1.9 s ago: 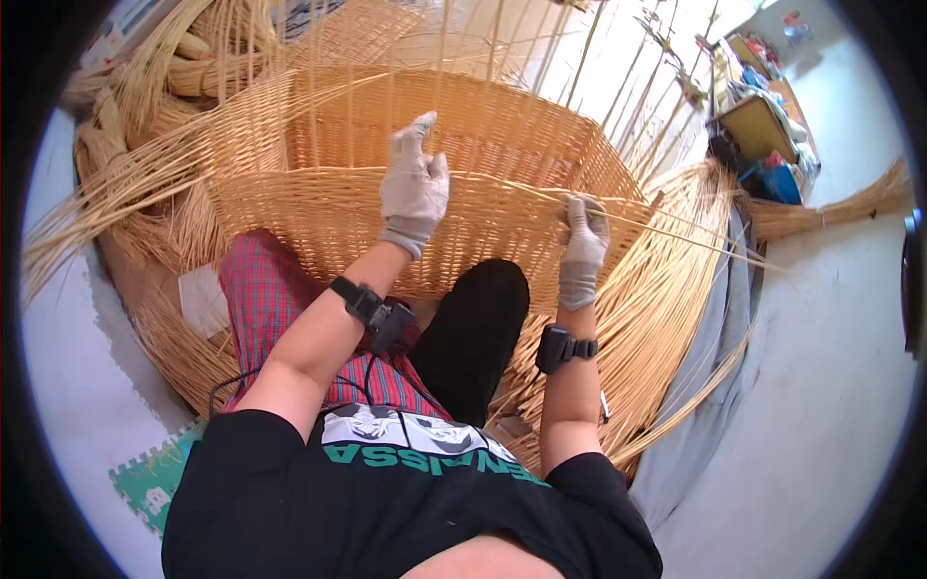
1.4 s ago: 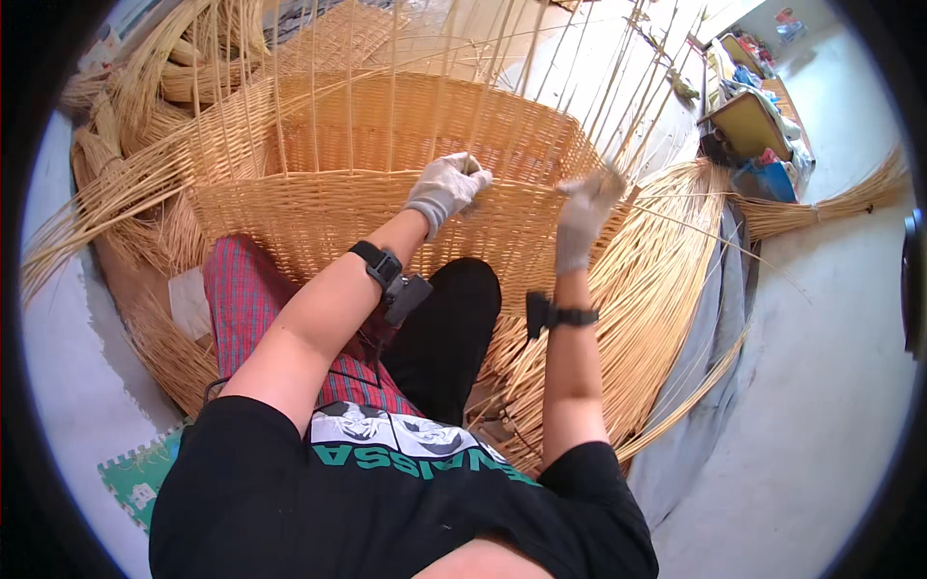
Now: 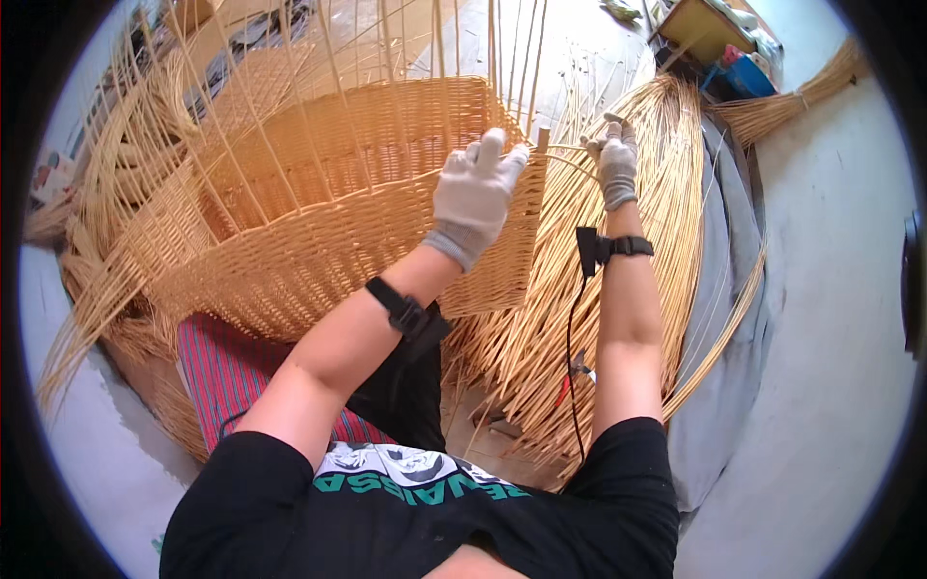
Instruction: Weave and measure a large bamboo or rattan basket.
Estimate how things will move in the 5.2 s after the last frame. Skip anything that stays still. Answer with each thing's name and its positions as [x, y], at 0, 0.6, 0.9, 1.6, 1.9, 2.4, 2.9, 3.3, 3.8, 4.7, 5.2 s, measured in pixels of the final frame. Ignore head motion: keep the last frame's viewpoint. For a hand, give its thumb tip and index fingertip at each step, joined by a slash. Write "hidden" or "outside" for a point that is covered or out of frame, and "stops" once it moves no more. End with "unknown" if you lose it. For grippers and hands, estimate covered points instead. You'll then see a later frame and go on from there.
large woven rattan basket: [355, 203] [338, 211] [347, 207] [341, 205] [338, 206] [345, 204] [347, 210] [347, 210] [345, 219] [343, 212] [301, 229]
pair of thin rattan strands: [594, 156] [583, 122] [630, 154] [600, 140] [601, 145] [447, 182] [595, 178] [622, 172] stops
left hand: [509, 177]/[528, 144] [536, 164]/[528, 116] [555, 156]/[535, 113] [552, 155]/[535, 116] [550, 151]/[534, 123] [485, 151]/[493, 141] [560, 84]/[550, 50] [427, 191]/[442, 148] [427, 188]/[441, 161] [269, 268]/[269, 253] [197, 306]/[192, 309]
right hand: [612, 119]/[604, 115] [584, 142]/[582, 114] [655, 143]/[654, 134] [652, 95]/[642, 89] [587, 155]/[567, 147] [533, 138]/[540, 127] [529, 134]/[543, 134] [537, 124]/[549, 117] [505, 189]/[535, 156] [544, 135]/[547, 130] [571, 148]/[560, 126]

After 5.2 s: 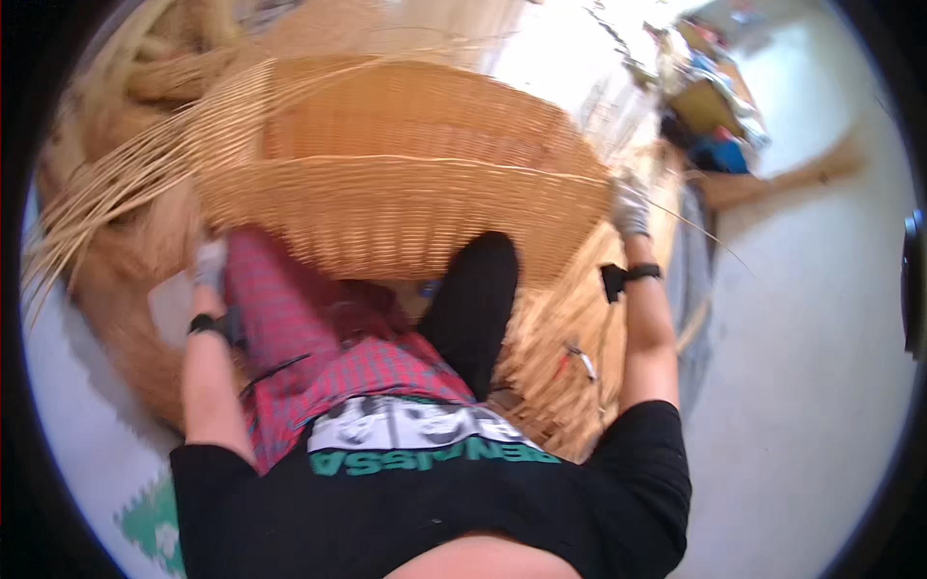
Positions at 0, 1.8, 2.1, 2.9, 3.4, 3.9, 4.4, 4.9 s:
large woven rattan basket: [398, 174] [348, 163] [367, 163] [383, 165] [361, 163] [383, 158] [373, 161] [389, 162]
pair of thin rattan strands: hidden [361, 145] [368, 139] [272, 14] [361, 137] [358, 59] [411, 153] [459, 120]
left hand: [216, 224]/[203, 227] [194, 176]/[179, 165] [235, 178]/[212, 170] [231, 163]/[211, 156] [240, 178]/[239, 170] [282, 152]/[285, 164] [262, 122]/[254, 124] [351, 152]/[338, 165]
right hand: [622, 183]/[618, 166] [341, 141]/[335, 144] [339, 143]/[340, 142] [257, 45]/[287, 5] [359, 140]/[359, 135] [326, 79]/[343, 43] [404, 146]/[404, 148] [433, 108]/[462, 79]

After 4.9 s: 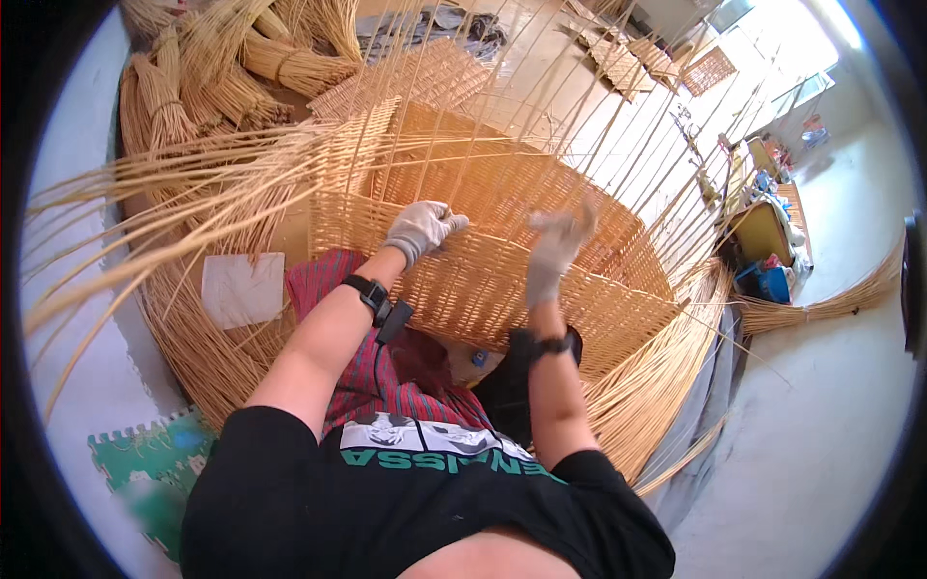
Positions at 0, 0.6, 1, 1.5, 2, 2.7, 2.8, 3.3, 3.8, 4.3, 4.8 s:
large woven rattan basket: [492, 239] [506, 243] [509, 248] [494, 247] [498, 241] [512, 258] [510, 257] [501, 255] [474, 244] stops
pair of thin rattan strands: [568, 224] [572, 175] [611, 288] [598, 313] [624, 311] [659, 342] [673, 338] [675, 343] [693, 340] hidden hidden
left hand: [462, 219]/[445, 225] [523, 233]/[508, 246] [516, 241]/[499, 245] [536, 251]/[523, 237] [547, 249]/[533, 234] [603, 273]/[605, 254] [633, 293]/[635, 276] [626, 304]/[621, 295] [300, 180]/[273, 180] [308, 229]/[284, 217] [272, 186]/[268, 172]
right hand: [553, 210]/[583, 192] [571, 197]/[581, 173] [601, 279]/[595, 278] [586, 290]/[594, 291] [611, 306]/[621, 298] [659, 345]/[662, 341] [667, 330]/[669, 331] [667, 350]/[673, 343] [625, 323]/[662, 306] [618, 303]/[653, 286] [180, 238]/[157, 180]

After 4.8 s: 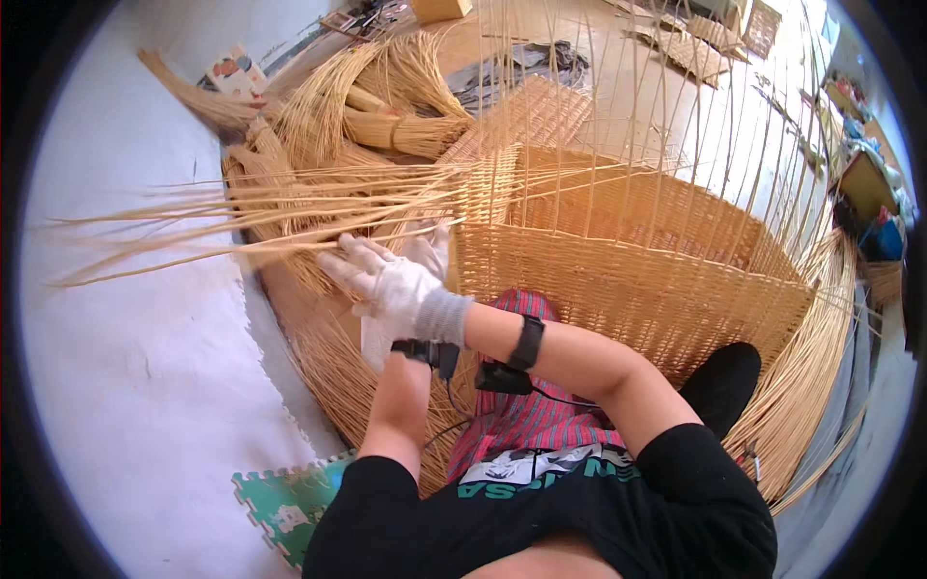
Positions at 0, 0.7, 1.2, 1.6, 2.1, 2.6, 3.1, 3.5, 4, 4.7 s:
large woven rattan basket: [626, 263] [619, 260] [629, 247] [617, 259] [620, 253] [622, 255] [629, 259] [632, 256] [643, 265] [650, 272]
pair of thin rattan strands: [340, 246] [625, 224] [517, 89] [625, 230] [667, 251] [673, 251] [701, 254] [716, 256] [757, 282] [781, 299]
left hand: [431, 242]/[423, 230] [496, 230]/[499, 205] [501, 208]/[501, 199] [523, 220]/[521, 218] [564, 220]/[550, 217] [582, 225]/[566, 228] [631, 232]/[620, 228] [642, 236]/[627, 237] [659, 215]/[651, 199] [701, 227]/[687, 204]
right hand: [360, 293]/[331, 242] [600, 221]/[609, 220] [511, 112]/[511, 75] [639, 221]/[625, 217] [655, 244]/[664, 246] [670, 237]/[679, 220] [677, 246]/[685, 247] [715, 237]/[708, 236] [746, 275]/[748, 274] [761, 297]/[760, 295]

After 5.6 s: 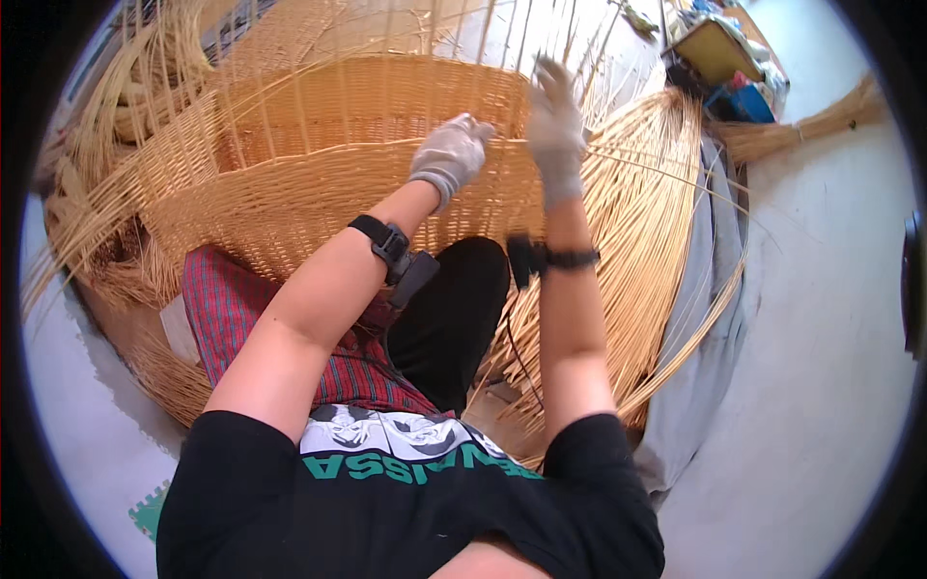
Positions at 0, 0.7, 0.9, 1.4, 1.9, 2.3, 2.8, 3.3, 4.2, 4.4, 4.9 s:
large woven rattan basket: [362, 166] [371, 172] [351, 177] [298, 183] [268, 186] [268, 186] [268, 186] [275, 173] [298, 173] [276, 180] [288, 176]
pair of thin rattan strands: [579, 145] [627, 131] [633, 163] hidden hidden hidden hidden hidden hidden hidden hidden
pair of thin rattan strands: hidden hidden hidden hidden [135, 267] [115, 371] [189, 186] [252, 151] [231, 104] [263, 169] [179, 100]
left hand: [487, 126]/[471, 126] [528, 156]/[553, 128] [544, 172]/[567, 140] [164, 235]/[162, 236] [145, 246]/[144, 245] [134, 292]/[133, 262] [84, 214]/[90, 213] [176, 215]/[158, 203] [181, 203]/[185, 214] [177, 212]/[163, 214] [199, 180]/[209, 191]
right hand: [529, 93]/[541, 74] [606, 119]/[625, 85] [569, 145]/[570, 117] [389, 202]/[383, 164] [133, 325]/[121, 312] [123, 381]/[116, 370] [190, 159]/[181, 193] [230, 165]/[231, 160] [173, 138]/[184, 100] [242, 170]/[242, 161] [163, 112]/[147, 83]

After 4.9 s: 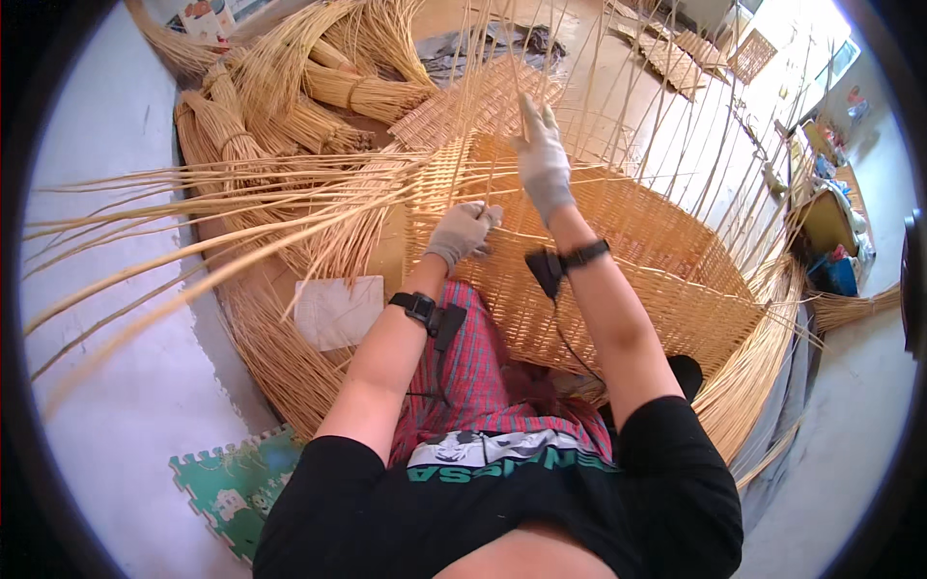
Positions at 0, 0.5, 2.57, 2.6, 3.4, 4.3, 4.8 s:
large woven rattan basket: [582, 258] [579, 256] [616, 279] [614, 278] [635, 287] [614, 283] [588, 263]
pair of thin rattan strands: [533, 130] [583, 243] [748, 306] [745, 304] [771, 315] [786, 329] [795, 325]
left hand: [499, 211]/[494, 224] [520, 211]/[499, 208] [682, 277]/[670, 269] [686, 275]/[668, 271] [716, 290]/[743, 285] [727, 311]/[738, 299] [554, 233]/[556, 228]
right hand: [526, 132]/[534, 95] [584, 234]/[576, 233] [733, 293]/[734, 284] [730, 298]/[731, 289] [764, 310]/[769, 300] [754, 325]/[767, 313] [731, 328]/[754, 314]

